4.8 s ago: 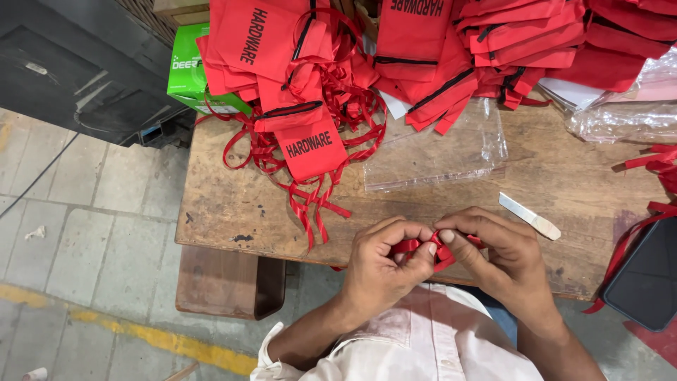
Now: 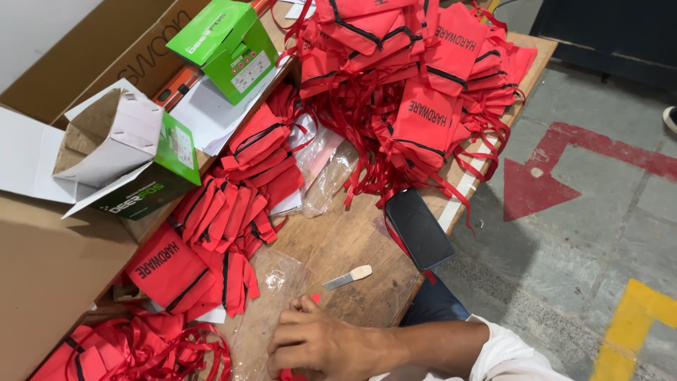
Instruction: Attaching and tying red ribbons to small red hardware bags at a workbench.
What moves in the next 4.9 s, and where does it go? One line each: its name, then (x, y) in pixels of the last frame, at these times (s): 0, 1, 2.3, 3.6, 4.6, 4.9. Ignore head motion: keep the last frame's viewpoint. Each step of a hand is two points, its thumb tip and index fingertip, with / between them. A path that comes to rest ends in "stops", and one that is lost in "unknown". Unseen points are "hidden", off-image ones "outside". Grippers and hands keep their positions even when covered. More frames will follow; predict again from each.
red HARDWARE zipper bag: (314, 301) (250, 337) (276, 305) (234, 257) stops
red satin ribbon: (288, 375) (302, 336) (314, 321) (308, 320) stops
small knife with pale handle: (347, 277) (347, 277) (347, 277) (353, 281) (338, 335) (341, 345)
left hand: (249, 372)/(256, 361) (281, 366)/(285, 352) outside/(276, 376) outside/(325, 380) (325, 373)/(324, 369) (327, 369)/(324, 366)
right hand: outside/(280, 375) (289, 351)/(278, 342) (295, 273)/(286, 273) (359, 285)/(359, 276) (346, 341)/(342, 338) (349, 350)/(344, 345)

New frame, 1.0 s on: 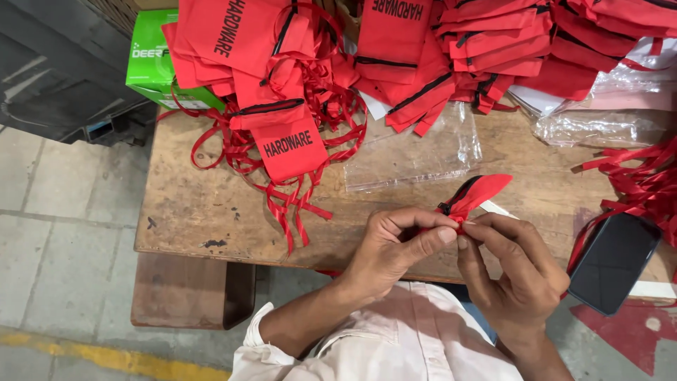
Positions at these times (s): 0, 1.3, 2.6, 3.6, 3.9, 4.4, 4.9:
red HARDWARE zipper bag: (476, 196) (501, 189) (533, 101) (533, 101) (533, 101) (533, 101) (519, 107)
red satin ribbon: (458, 224) (480, 227) (460, 212) (433, 205) stops
small knife with pale handle: (499, 211) (499, 211) (501, 220) (436, 235) (429, 243) (510, 221) (491, 223)
short red ribbon piece: hidden hidden hidden hidden hidden (348, 231) (319, 246)
left hand: (445, 236)/(454, 227) (441, 254)/(442, 240) (412, 279)/(442, 275) (416, 253)/(411, 246) (424, 255)/(418, 247) (352, 227)/(336, 186) (322, 221)/(311, 202)
right hand: (462, 234)/(474, 222) (533, 180)/(542, 176) (511, 234)/(522, 230) (449, 252)/(445, 244) (444, 259)/(441, 250) (528, 234)/(527, 226) (502, 169)/(514, 156)

